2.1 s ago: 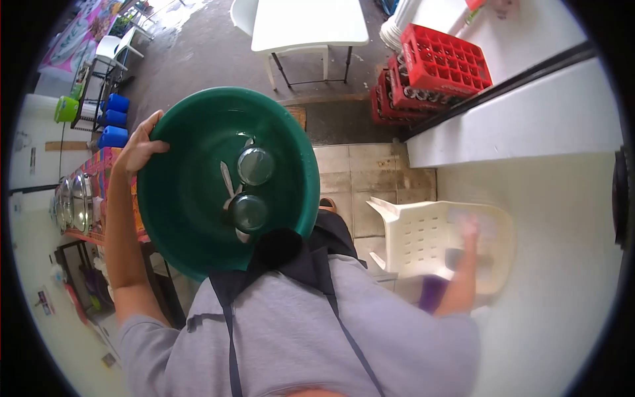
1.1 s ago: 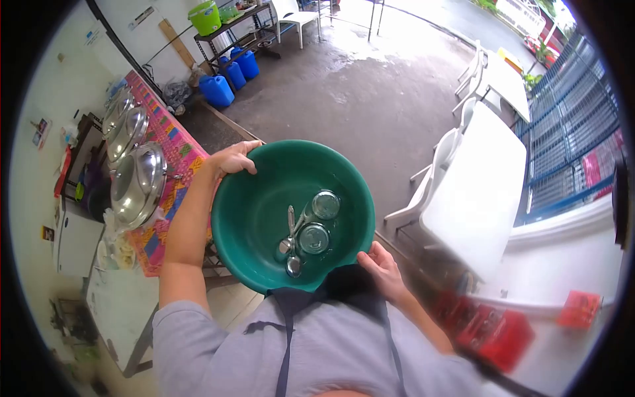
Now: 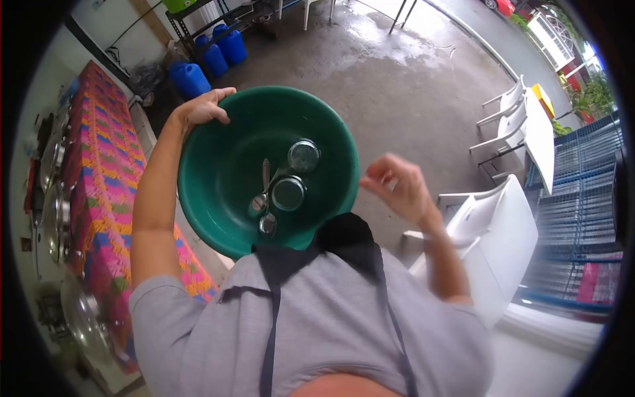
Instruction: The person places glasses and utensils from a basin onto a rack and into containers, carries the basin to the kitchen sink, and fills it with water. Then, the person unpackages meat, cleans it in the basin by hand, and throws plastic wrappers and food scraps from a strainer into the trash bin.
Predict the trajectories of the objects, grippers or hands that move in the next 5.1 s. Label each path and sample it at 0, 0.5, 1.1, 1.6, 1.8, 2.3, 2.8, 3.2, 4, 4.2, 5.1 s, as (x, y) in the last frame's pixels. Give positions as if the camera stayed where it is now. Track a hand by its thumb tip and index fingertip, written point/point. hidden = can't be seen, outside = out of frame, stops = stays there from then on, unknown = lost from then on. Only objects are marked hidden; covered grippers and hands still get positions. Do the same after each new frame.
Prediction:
dark green plastic basin: (269, 173) (310, 66) (298, 8) outside outside outside outside stops
clear drinking glass: (303, 157) (330, 49) outside outside outside outside outside outside outside outside hidden
clear drinking glass: (288, 194) (288, 194) (288, 194) (288, 194) (288, 194) (288, 194) (288, 194) (288, 194) outside outside hidden
left hand: (226, 123)/(239, 106) (285, 42)/(290, 36) outside outside outside outside outside outside/(191, 4) stops
right hand: (362, 183)/(367, 176) (345, 62)/(322, 46) outside outside outside outside outside outside outside outside outside

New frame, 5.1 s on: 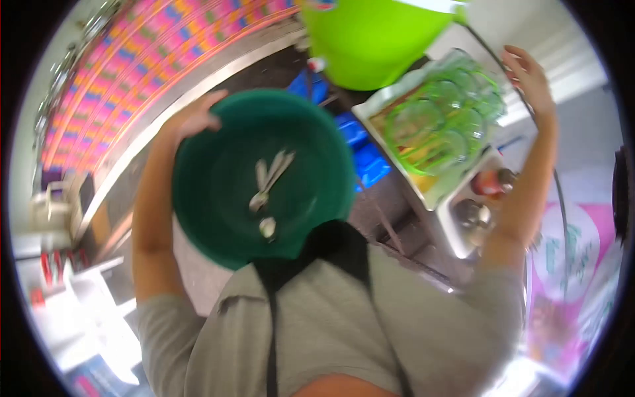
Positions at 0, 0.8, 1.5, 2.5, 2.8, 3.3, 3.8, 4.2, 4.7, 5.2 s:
dark green plastic basin: (263, 179) (260, 184) (250, 189) (287, 199) (306, 208) (329, 229) (324, 224) (334, 230) (345, 231) (311, 233)
bunch of metal spoons: (267, 192) (279, 199) (282, 199) (514, 241) (507, 264) (511, 261) (506, 268) stops
metal fork: hidden hidden hidden (286, 196) (286, 196) (286, 196) (286, 196) (286, 196) (305, 214) hidden
left hand: (216, 127)/(224, 94) (233, 121)/(254, 102) (227, 122)/(254, 92) (266, 134)/(287, 103) (284, 150)/(298, 115) (309, 178)/(324, 147) (298, 171)/(307, 134) (299, 174)/(306, 133) (317, 168)/(331, 128) (259, 190)/(260, 147)
right hand: (500, 55)/(500, 51) (271, 194)/(271, 190) (253, 213)/(251, 208) (526, 286)/(530, 280) (529, 284)/(528, 282) (530, 277)/(532, 270) (535, 272)/(538, 266) (535, 226)/(535, 220) (344, 245)/(341, 239) (541, 251)/(542, 241)

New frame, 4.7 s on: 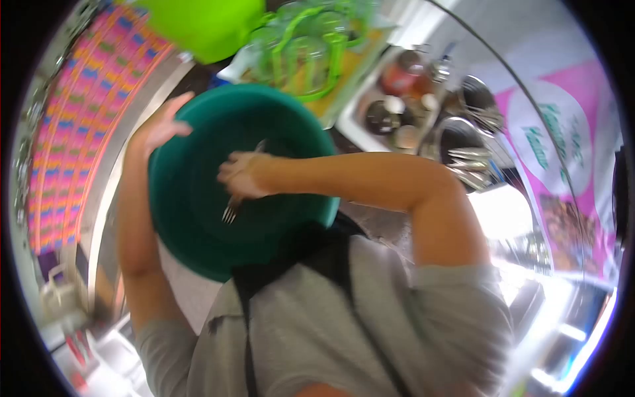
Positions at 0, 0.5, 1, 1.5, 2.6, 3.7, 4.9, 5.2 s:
dark green plastic basin: (243, 182) (213, 194) (146, 266) (113, 317) (66, 311) hidden hidden hidden
left hand: (185, 131)/(191, 95) (151, 170)/(148, 138) (117, 278)/(114, 263) (113, 342)/(109, 337) (71, 328)/(71, 329) unknown
right hand: (242, 193)/(238, 190) (481, 98)/(476, 87) (110, 217)/(96, 197) (86, 370)/(86, 370) (53, 316)/(53, 317) (30, 253)/(31, 250) unknown

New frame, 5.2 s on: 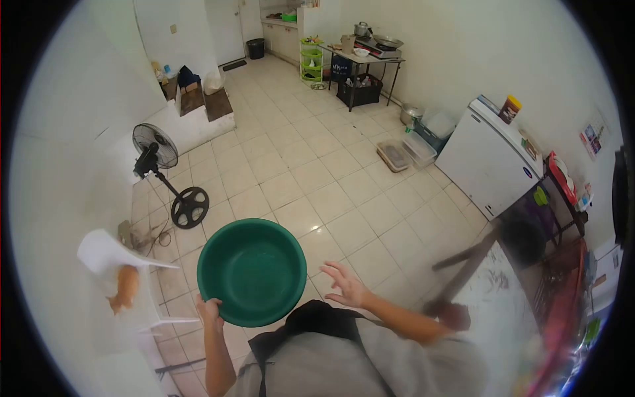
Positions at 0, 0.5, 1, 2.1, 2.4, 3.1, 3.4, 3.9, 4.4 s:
dark green plastic basin: (252, 272) (237, 130) (247, 65) (257, 29) (257, 23) (267, 11) (275, 10) (281, 10) (293, 11)
left hand: (218, 302)/(209, 291) (213, 143)/(209, 142) (231, 90)/(232, 94) (237, 59)/(236, 61) (237, 54)/(236, 55) (247, 41)/(246, 42) (249, 32)/(249, 33) (269, 10)/(270, 11) (291, 15)/(291, 15)
right hand: (330, 297)/(323, 270) (262, 132)/(256, 124) (258, 64)/(257, 60) (261, 27)/(262, 25) (260, 21)/(261, 19) (268, 11)/(270, 10) (276, 8)/(277, 9) (280, 8)/(281, 10) (286, 10)/(286, 9)

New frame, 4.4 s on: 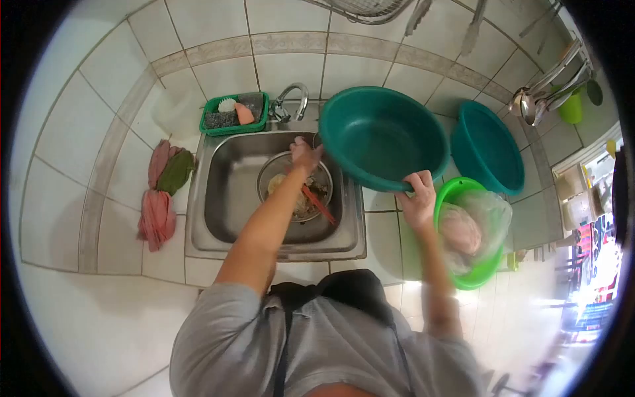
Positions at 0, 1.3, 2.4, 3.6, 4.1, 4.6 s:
metal kitchen scissors: hidden (282, 165) (298, 170) (277, 134) (282, 144) (301, 146)
left hand: (319, 147)/(300, 140) (251, 174)/(260, 175) (301, 171)/(300, 177) (263, 136)/(262, 135) (267, 149)/(265, 135) (288, 119)/(288, 116)
right hand: (393, 191)/(404, 183) (302, 117)/(302, 124) (296, 130)/(297, 129) (301, 131)/(300, 128) (298, 135)/(300, 133) (302, 161)/(308, 152)

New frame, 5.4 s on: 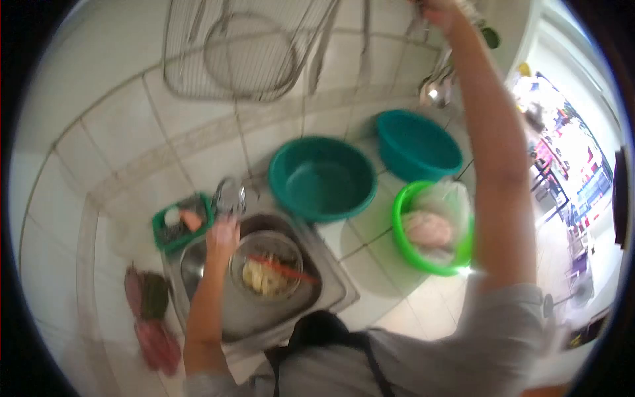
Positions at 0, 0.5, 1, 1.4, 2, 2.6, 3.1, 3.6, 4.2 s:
dark green plastic basin: (322, 179) (322, 179) (311, 185) (304, 188) stops
curved chrome faucet: (231, 191) (231, 191) (242, 195) (252, 168) (255, 158) (248, 168) stops
left hand: (238, 225)/(235, 219) (231, 195)/(237, 170) (236, 198)/(252, 181) (254, 177)/(249, 163) (257, 165)/(246, 152) (234, 207)/(237, 202) (241, 202)/(242, 193) (230, 197)/(229, 185) (304, 215)/(304, 196)
right hand: outside (378, 106)/(381, 103) (305, 226)/(297, 215) (294, 229)/(287, 220) (284, 232)/(282, 214) (292, 232)/(289, 215) (293, 229)/(293, 213) (293, 245)/(290, 232) (342, 286)/(335, 270)

